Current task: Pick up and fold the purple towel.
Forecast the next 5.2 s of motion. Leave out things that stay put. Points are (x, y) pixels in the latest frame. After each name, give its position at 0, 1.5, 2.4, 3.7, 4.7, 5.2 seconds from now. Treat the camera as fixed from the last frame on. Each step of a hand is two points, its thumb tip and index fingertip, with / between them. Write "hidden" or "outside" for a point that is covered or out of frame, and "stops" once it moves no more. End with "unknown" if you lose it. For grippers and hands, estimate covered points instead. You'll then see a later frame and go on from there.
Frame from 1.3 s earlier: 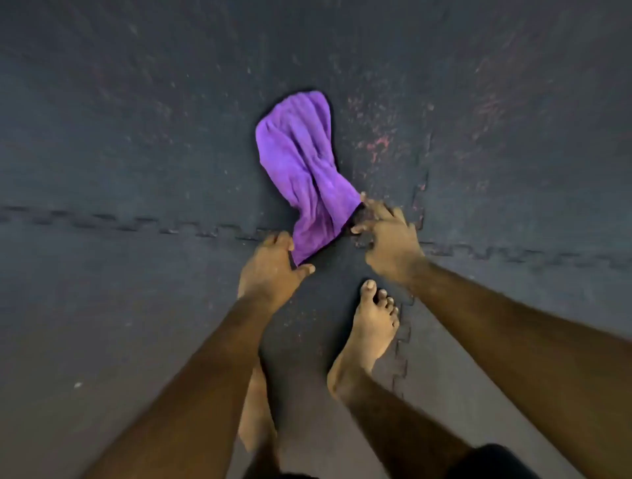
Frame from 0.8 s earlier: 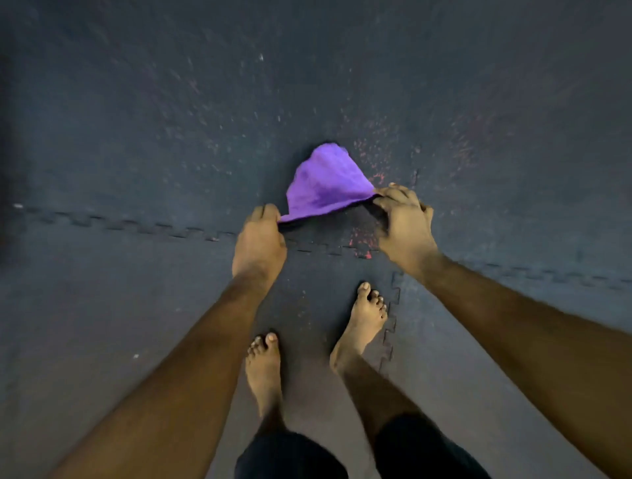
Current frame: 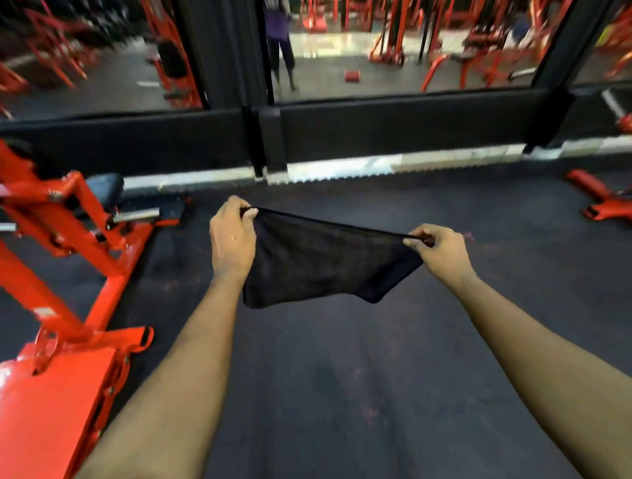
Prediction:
purple and black towel: (326, 259) (351, 284) (342, 264) (326, 246) (350, 243) (349, 254)
left hand: (249, 207)/(248, 211) (356, 211)/(361, 205) (318, 187)/(330, 181) (299, 173)/(312, 160) (312, 176)/(304, 174) (308, 210)/(301, 203)
right hand: (408, 237)/(415, 240) (379, 219)/(373, 207) (396, 228)/(412, 219) (378, 223)/(384, 227) (402, 172)/(408, 168) (405, 194)/(401, 193)

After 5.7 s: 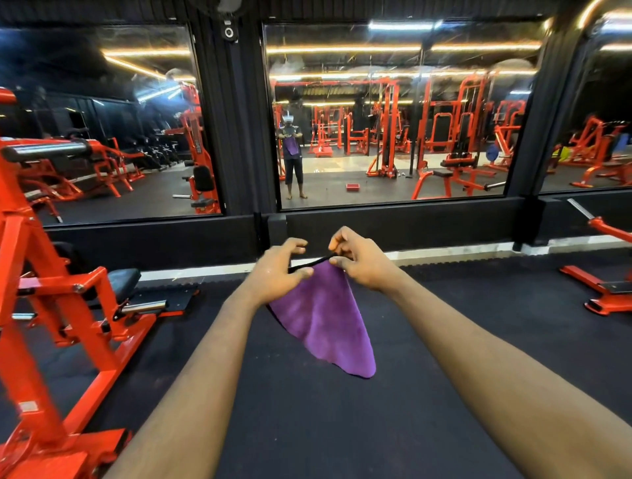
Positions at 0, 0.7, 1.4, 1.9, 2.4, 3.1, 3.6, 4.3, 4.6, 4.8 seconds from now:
purple and black towel: (326, 316) (317, 283) (317, 271) (301, 271) (313, 288) (319, 308) (312, 305) (329, 310) (320, 297) (321, 295)
left hand: (307, 271)/(303, 248) (294, 206)/(292, 212) (227, 210)/(226, 221) (217, 229)/(216, 239) (233, 249)/(224, 260) (245, 252)/(240, 262) (305, 257)/(302, 261) (299, 290)/(303, 269) (298, 267)/(296, 263) (304, 268)/(296, 265)
right hand: (334, 260)/(334, 251) (340, 288)/(346, 292) (400, 223)/(398, 255) (371, 249)/(367, 253) (377, 250)/(381, 263) (368, 261)/(366, 267) (316, 265)/(313, 261) (341, 269)/(329, 266) (353, 267)/(349, 269) (359, 271)/(354, 272)

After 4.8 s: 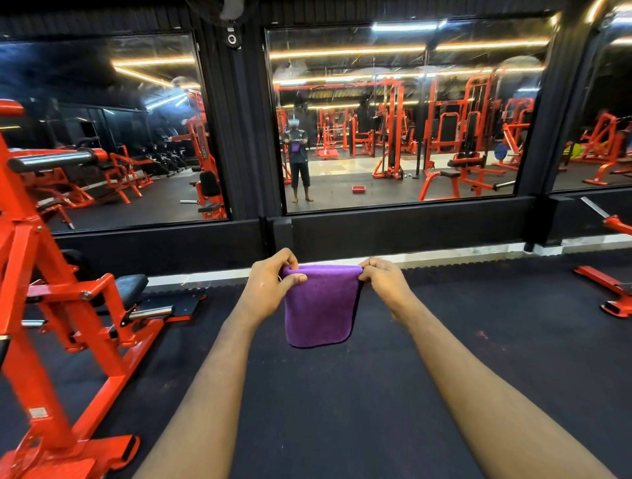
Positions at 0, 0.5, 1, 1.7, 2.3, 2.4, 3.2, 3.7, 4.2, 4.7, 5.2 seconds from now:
purple and black towel: (322, 304) (324, 314) (336, 342) (322, 308) (327, 341) (323, 338) (332, 343) (333, 345) (346, 336) (326, 335) (331, 307)
left hand: (304, 277)/(296, 274) (295, 292)/(289, 283) (329, 289)/(328, 291) (258, 274)/(259, 268) (309, 283)/(308, 274) (308, 281)/(309, 274) (270, 289)/(279, 291) (311, 285)/(319, 288) (304, 327)/(311, 307) (288, 315)/(298, 313) (292, 298)/(303, 294)
right hand: (361, 278)/(356, 280) (343, 291)/(342, 284) (335, 281)/(337, 293) (400, 272)/(395, 275) (329, 299)/(327, 287) (327, 298)/(328, 287) (385, 287)/(387, 281) (332, 298)/(331, 289) (362, 296)/(350, 278) (366, 323)/(356, 319) (366, 305)/(361, 299)

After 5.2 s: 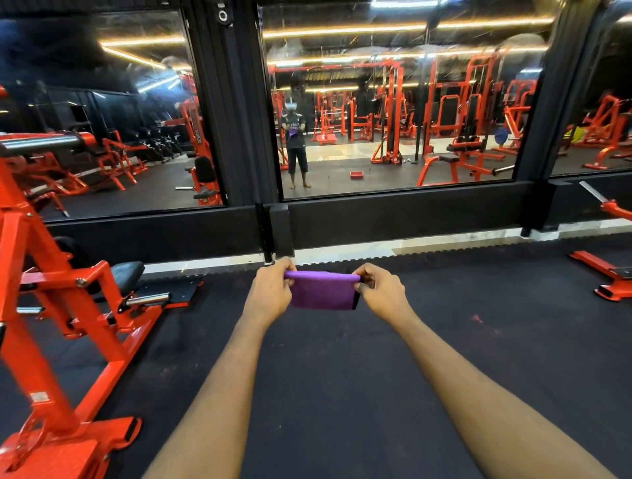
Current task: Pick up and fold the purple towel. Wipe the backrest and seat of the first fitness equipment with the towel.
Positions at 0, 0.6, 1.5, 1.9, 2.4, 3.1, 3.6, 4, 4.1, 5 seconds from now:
purple and black towel: (323, 291) (289, 278) (195, 214) (163, 208) (114, 216) (63, 236) (52, 245) (39, 249) (44, 242) (47, 250)
left hand: (284, 283)/(294, 278) (254, 254)/(260, 249) (173, 203)/(176, 199) (139, 203)/(142, 198) (75, 211)/(72, 210) (31, 226)/(23, 224) (38, 227)/(32, 230) (45, 236)/(25, 225) (44, 237)/(19, 228) (42, 236)/(23, 233)
right hand: (358, 289)/(352, 283) (313, 248)/(307, 244) (196, 207)/(197, 205) (160, 197)/(156, 198) (109, 211)/(104, 211) (65, 233)/(54, 237) (42, 237)/(36, 247) (31, 244)/(27, 248) (40, 237)/(34, 243) (40, 242)/(37, 254)

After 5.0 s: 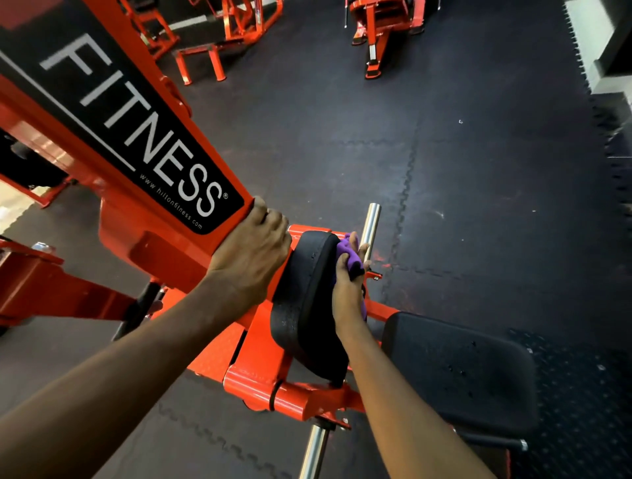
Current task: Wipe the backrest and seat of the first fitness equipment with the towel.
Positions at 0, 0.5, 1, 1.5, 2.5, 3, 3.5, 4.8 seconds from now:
purple and black towel: (350, 261) (350, 278) (354, 282) (359, 272) (390, 337) (369, 297) (349, 259) (354, 322)
left hand: (265, 276)/(277, 229) (265, 275)/(276, 230) (268, 267)/(277, 229) (272, 261)/(278, 232) (260, 282)/(275, 241) unknown
right hand: (338, 247)/(355, 241) (335, 260)/(342, 262) (345, 270)/(344, 277) (354, 276)/(350, 281) (391, 314)/(389, 315) unknown

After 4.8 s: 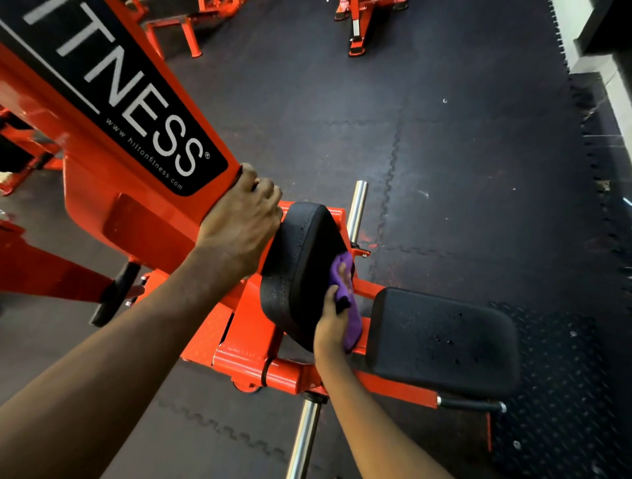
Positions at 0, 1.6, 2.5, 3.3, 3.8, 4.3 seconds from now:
purple and black towel: (345, 296) (333, 269) (347, 297) (315, 305) (312, 244) (309, 246)
left hand: (254, 248)/(266, 206) (256, 246)/(267, 209) (255, 247)/(265, 212) (244, 222)/(243, 181) (199, 181)/(205, 157) (204, 185)/(209, 166)
right hand: (329, 284)/(332, 291) (308, 291)/(322, 272) (336, 298)/(335, 295) (281, 303)/(302, 273) (269, 237)/(284, 203) (267, 236)/(275, 209)

